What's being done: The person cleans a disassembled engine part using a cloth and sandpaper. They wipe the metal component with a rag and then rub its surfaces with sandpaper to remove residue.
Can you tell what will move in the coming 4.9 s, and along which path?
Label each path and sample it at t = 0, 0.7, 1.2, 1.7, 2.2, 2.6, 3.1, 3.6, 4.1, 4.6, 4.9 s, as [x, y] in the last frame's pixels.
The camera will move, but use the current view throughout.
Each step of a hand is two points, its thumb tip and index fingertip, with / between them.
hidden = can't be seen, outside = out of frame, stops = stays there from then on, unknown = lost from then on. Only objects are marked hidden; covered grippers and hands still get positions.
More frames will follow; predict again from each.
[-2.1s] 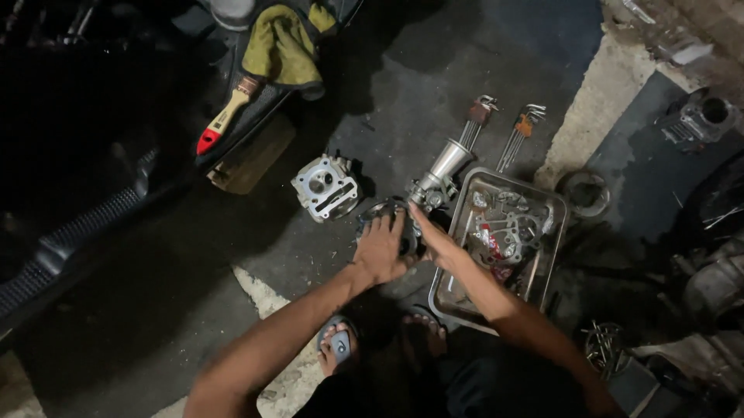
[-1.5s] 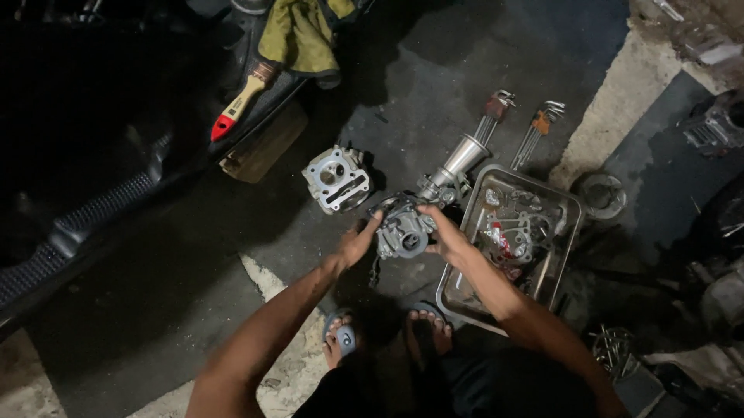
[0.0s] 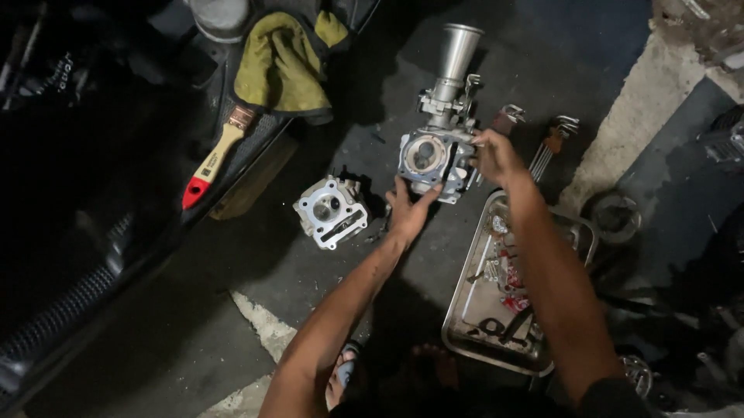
bare silver cylinder head: [330, 212] [330, 212] [325, 204] [320, 208] [321, 215] [331, 232] [349, 263] [354, 271] [359, 276] [358, 266] [359, 262]
left hand: [438, 182]/[401, 176] [434, 201]/[404, 180] [355, 235]/[344, 214] [308, 237]/[283, 233] [306, 227]/[292, 230] [338, 265]/[305, 250] [355, 306]/[323, 277] [361, 313]/[328, 285] [365, 323]/[331, 291] [356, 296]/[325, 269] [356, 297]/[327, 266]
right hand: [474, 136]/[469, 131] [488, 140]/[487, 139] [488, 146]/[503, 136] [342, 212]/[359, 194] [326, 235]/[355, 217] [345, 260]/[370, 234] [370, 296]/[387, 262] [370, 311]/[386, 275] [383, 312]/[397, 280] [395, 255]/[401, 263] [384, 247]/[393, 242]

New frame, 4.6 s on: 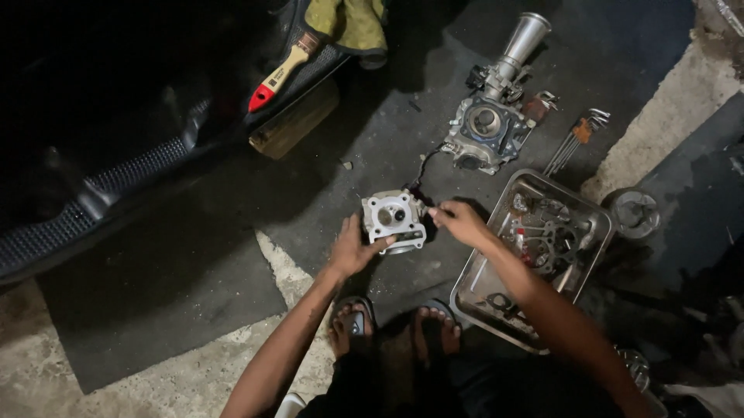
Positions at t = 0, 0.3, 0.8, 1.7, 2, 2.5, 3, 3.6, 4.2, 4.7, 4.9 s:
bare silver cylinder head: [393, 221] [393, 220] [394, 231] [394, 232] [394, 232] [395, 230] [414, 226] [415, 223] [391, 221] [391, 216] [393, 214]
yellow and gray cloth: [346, 23] [346, 23] [346, 23] [346, 23] [346, 23] [346, 23] [346, 23] [346, 23] [346, 23] [346, 23] [352, 3]
left hand: [395, 238]/[364, 217] [394, 241]/[367, 214] [397, 256]/[365, 223] [405, 253]/[371, 225] [405, 256]/[372, 220] [414, 255]/[377, 218] [418, 258]/[380, 211] [418, 248]/[383, 213] [397, 221]/[371, 205] [385, 229]/[358, 211] [386, 227]/[358, 208]
right hand: [432, 211]/[435, 221] [423, 201]/[429, 203] [407, 182]/[411, 172] [410, 211]/[423, 213] [418, 210]/[430, 211] [413, 217]/[426, 208] [438, 199]/[449, 203] [443, 201]/[452, 205] [419, 207]/[431, 207] [363, 47]/[369, 5] [373, 31]/[373, 7]

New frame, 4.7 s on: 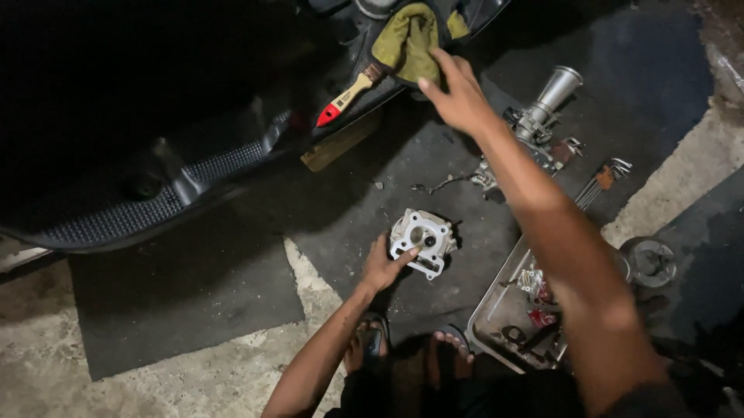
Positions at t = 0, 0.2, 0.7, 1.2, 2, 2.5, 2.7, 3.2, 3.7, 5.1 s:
yellow and gray cloth: [409, 44] [410, 43] [494, 100] [595, 232] [481, 246] [358, 237] [343, 240] [353, 238] [359, 232] [453, 234]
paintbrush with red-tipped handle: [350, 94] [350, 94] [350, 94] [350, 94] [350, 94] [391, 191] [393, 190] [414, 138] [432, 28] [427, 43]
left hand: [417, 253]/[389, 233] [419, 252]/[389, 230] [424, 255]/[418, 225] [429, 259]/[423, 229] [452, 244]/[471, 222] [355, 235]/[361, 233] [344, 238]/[349, 236] [352, 234]/[355, 232] [361, 235]/[365, 235] [436, 222]/[429, 211]
right hand: [425, 84]/[435, 49] [433, 71]/[435, 50] [630, 66]/[614, 50] outside/[720, 222] [543, 211]/[521, 183] [400, 190]/[406, 190] [390, 193]/[405, 196] [415, 165]/[412, 163] [418, 45]/[411, 36] [481, 212]/[472, 211]

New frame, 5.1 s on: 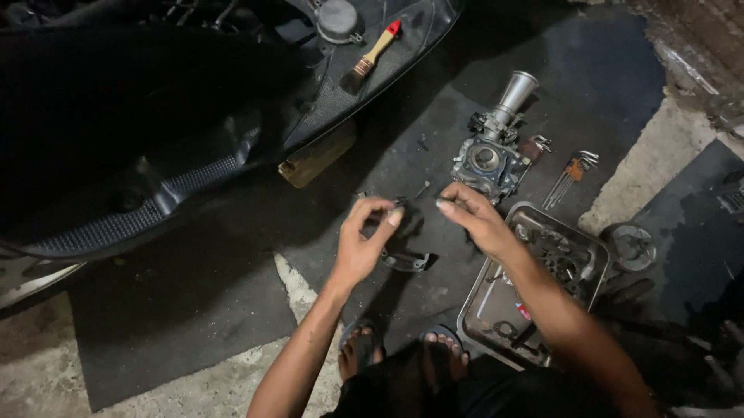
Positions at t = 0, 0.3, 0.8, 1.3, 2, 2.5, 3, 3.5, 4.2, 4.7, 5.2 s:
yellow and gray cloth: [418, 226] [434, 240] [433, 229] [428, 225] [407, 190] [411, 191] [385, 190] [400, 204] [385, 209] [307, 250] [237, 271]
left hand: [401, 216]/[394, 207] [429, 238]/[427, 202] [421, 232]/[417, 229] [398, 213]/[393, 217] [370, 186]/[359, 154] [374, 193]/[363, 158] [339, 204]/[335, 190] [356, 194]/[350, 196] [335, 207]/[324, 192] [257, 266]/[271, 245] [190, 297]/[188, 279]
right hand: [444, 204]/[438, 205] [445, 213]/[438, 214] [453, 199]/[446, 196] [479, 197]/[469, 185] [446, 186]/[449, 166] [441, 182]/[469, 135] [429, 193]/[427, 187] [443, 183]/[444, 169] [425, 173]/[427, 175] [324, 224]/[324, 217] [269, 258]/[256, 233]

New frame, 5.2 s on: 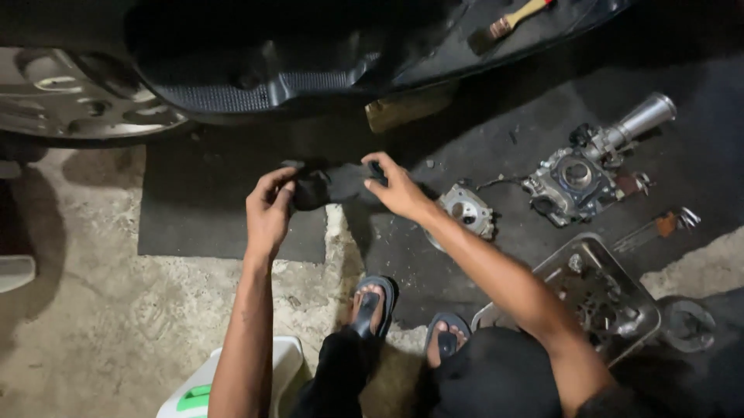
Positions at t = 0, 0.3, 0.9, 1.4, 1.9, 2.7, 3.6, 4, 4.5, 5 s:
bare silver cylinder head: [462, 216] [462, 216] [462, 216] [462, 216] [462, 216] [452, 217] [330, 234] [287, 242] [295, 244] [300, 244]
yellow and gray cloth: [337, 186] [351, 187] [430, 182] [450, 193] [447, 211] [332, 238] [206, 327] [213, 303] [230, 283] [241, 271]
left hand: [293, 191]/[297, 174] [296, 190]/[308, 175] [407, 183]/[410, 151] [435, 191]/[449, 146] [429, 182]/[437, 148] [328, 206]/[326, 188] [176, 303]/[169, 285] [183, 285]/[177, 270] [207, 263]/[204, 249] [231, 253]/[225, 236]
right hand: [366, 187]/[363, 159] [393, 182]/[390, 161] [461, 178]/[481, 152] [468, 185]/[467, 186] [462, 198]/[465, 202] [437, 238]/[456, 181] [337, 263]/[306, 209] [304, 270]/[252, 230] [311, 272]/[261, 235] [301, 278]/[273, 229]

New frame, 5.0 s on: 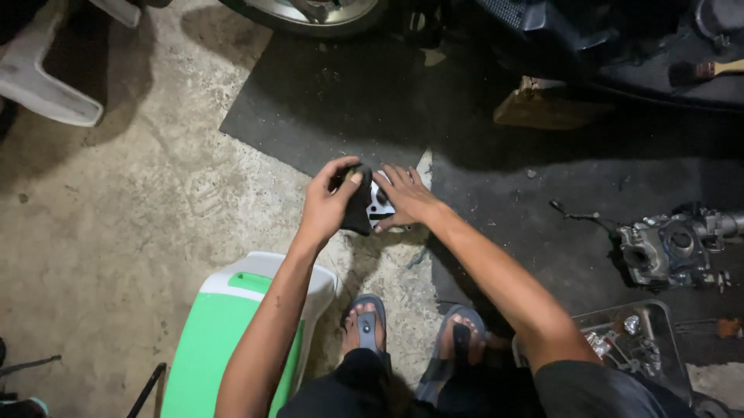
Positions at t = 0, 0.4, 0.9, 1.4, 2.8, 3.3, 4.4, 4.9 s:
yellow and gray cloth: [356, 200] [379, 175] [412, 161] [455, 207] [439, 200] [457, 189] [406, 194] [405, 201]
green and white plastic stool: [242, 346] [242, 346] [242, 346] [242, 346] [244, 337] [247, 332] [246, 343] [246, 343]
left hand: [358, 179]/[357, 160] [372, 143]/[384, 127] [362, 141]/[366, 120] [402, 187]/[417, 131] [323, 300]/[326, 275] [332, 280]/[333, 257] [398, 226]/[374, 188] [399, 227]/[377, 189]
right hand: [379, 232]/[375, 173] [398, 183]/[398, 174] [453, 172]/[452, 165] [431, 191]/[426, 182] [443, 206]/[449, 196] [461, 193]/[466, 179] [408, 198]/[411, 186] [404, 211]/[402, 202]

